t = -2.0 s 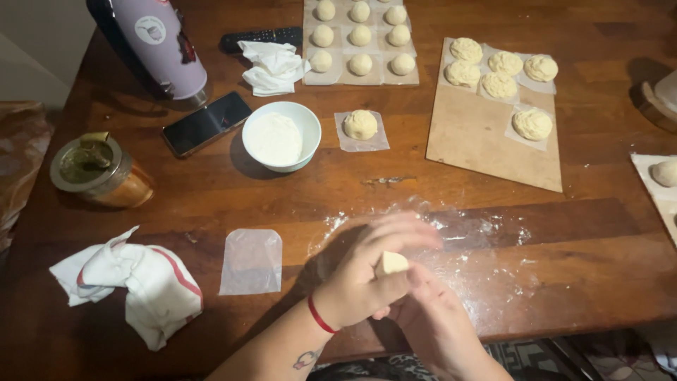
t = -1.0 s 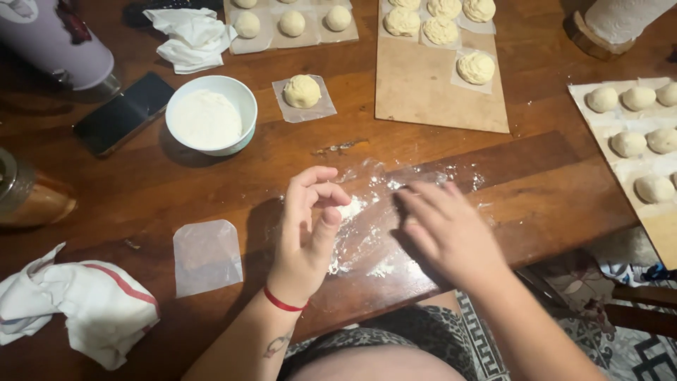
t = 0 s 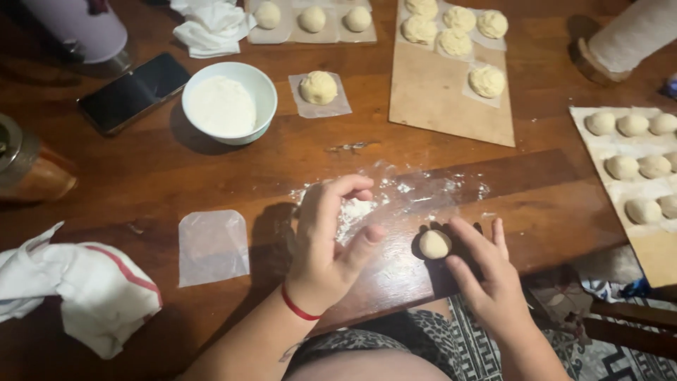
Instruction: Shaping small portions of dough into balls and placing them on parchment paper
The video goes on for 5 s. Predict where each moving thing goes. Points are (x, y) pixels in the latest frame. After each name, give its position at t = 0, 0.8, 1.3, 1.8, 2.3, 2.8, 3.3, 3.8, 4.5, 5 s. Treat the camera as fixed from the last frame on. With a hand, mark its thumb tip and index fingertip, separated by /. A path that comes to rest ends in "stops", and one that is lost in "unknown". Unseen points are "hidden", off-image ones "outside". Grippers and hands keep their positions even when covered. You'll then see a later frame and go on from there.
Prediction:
smooth dough ball: (434, 244) (412, 238) (413, 225) (414, 223) (415, 220) (430, 205) (422, 185) (420, 194) (409, 196) (401, 198)
left hand: (375, 231)/(369, 184) (359, 212)/(360, 184) (356, 201)/(354, 182) (346, 190)/(346, 181) (352, 194)/(356, 186) (342, 194)/(356, 187) (343, 193)/(355, 187) (346, 196)/(358, 190) (361, 200)/(371, 197) (348, 196)/(363, 194)
right hand: (451, 261)/(449, 225) (407, 251)/(403, 222) (406, 239)/(412, 205) (375, 225)/(370, 195) (417, 242)/(411, 205) (434, 216)/(424, 188) (417, 185)/(416, 157) (429, 203)/(428, 175) (395, 226)/(380, 197) (405, 208)/(390, 188)

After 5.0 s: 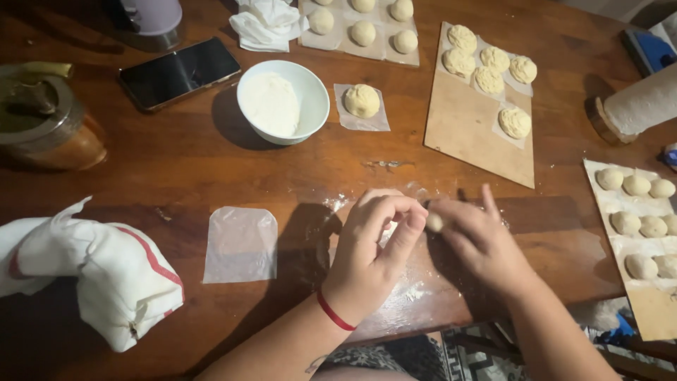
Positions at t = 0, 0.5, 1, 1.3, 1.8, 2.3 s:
smooth dough ball: (434, 222) (446, 223) (441, 245) (451, 249) (468, 258) (483, 267)
left hand: (419, 217)/(425, 216) (416, 212)/(421, 213) (412, 211)/(422, 213) (401, 212)/(414, 215) (399, 230)/(394, 207) (236, 234)/(225, 205)
right hand: (436, 232)/(424, 210) (444, 240)/(441, 210) (445, 272)/(451, 228) (446, 260)/(446, 236) (466, 279)/(462, 257) (480, 285)/(486, 252)

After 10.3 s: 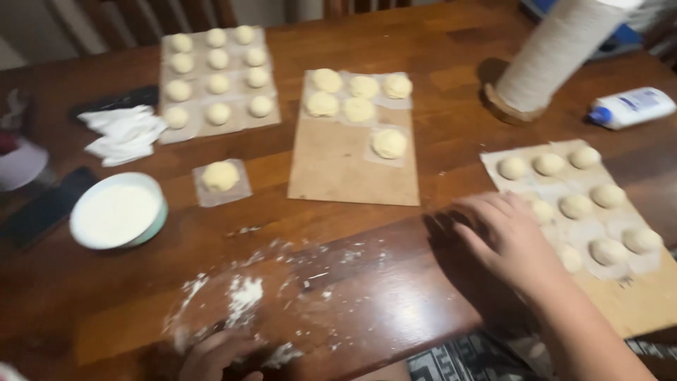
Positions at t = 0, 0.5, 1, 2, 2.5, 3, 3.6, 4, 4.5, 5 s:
rough dough portion: (388, 143) (383, 140) (292, 254) (227, 336) (270, 315) (222, 347) (201, 327) (307, 292) (305, 271) (305, 271)
parchment square: (385, 157) (375, 151) (292, 233) (216, 340) (149, 348) (83, 361) (98, 354) stops
left hand: (259, 373)/(253, 344) outside/(166, 373) (233, 353)/(214, 305) (177, 370)/(181, 370) (92, 378)/(101, 376) outside outside outside outside outside
right hand: (457, 227)/(455, 205) (381, 154)/(390, 139) (302, 275)/(305, 243) (248, 343)/(243, 319) (271, 329)/(277, 303) outside/(214, 339) (195, 355)/(181, 348) (296, 322)/(292, 298) outside/(155, 350) outside/(99, 355)

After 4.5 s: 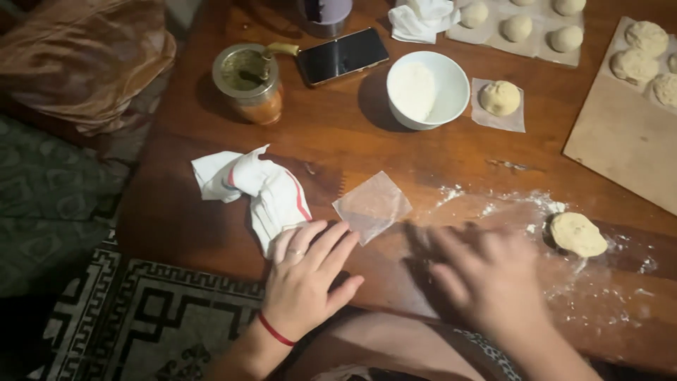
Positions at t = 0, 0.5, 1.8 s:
right hand: (436, 266)/(436, 230) (378, 254)/(374, 207) (363, 232)/(363, 188)

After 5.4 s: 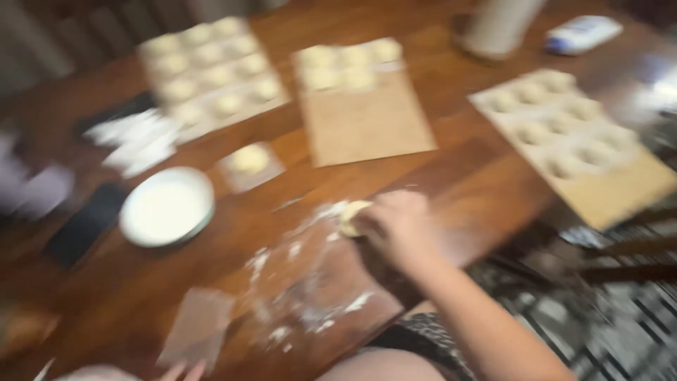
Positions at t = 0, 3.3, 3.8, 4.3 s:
parchment square: (198, 329) (198, 329) (198, 329) (213, 322)
rough dough portion: (385, 51) (376, 45) (377, 47) (329, 116)
parchment square: (387, 66) (373, 55) (367, 52) (321, 130)
right hand: (355, 226)/(359, 227) (390, 61)/(392, 56) (381, 52)/(388, 46) (350, 133)/(354, 105)

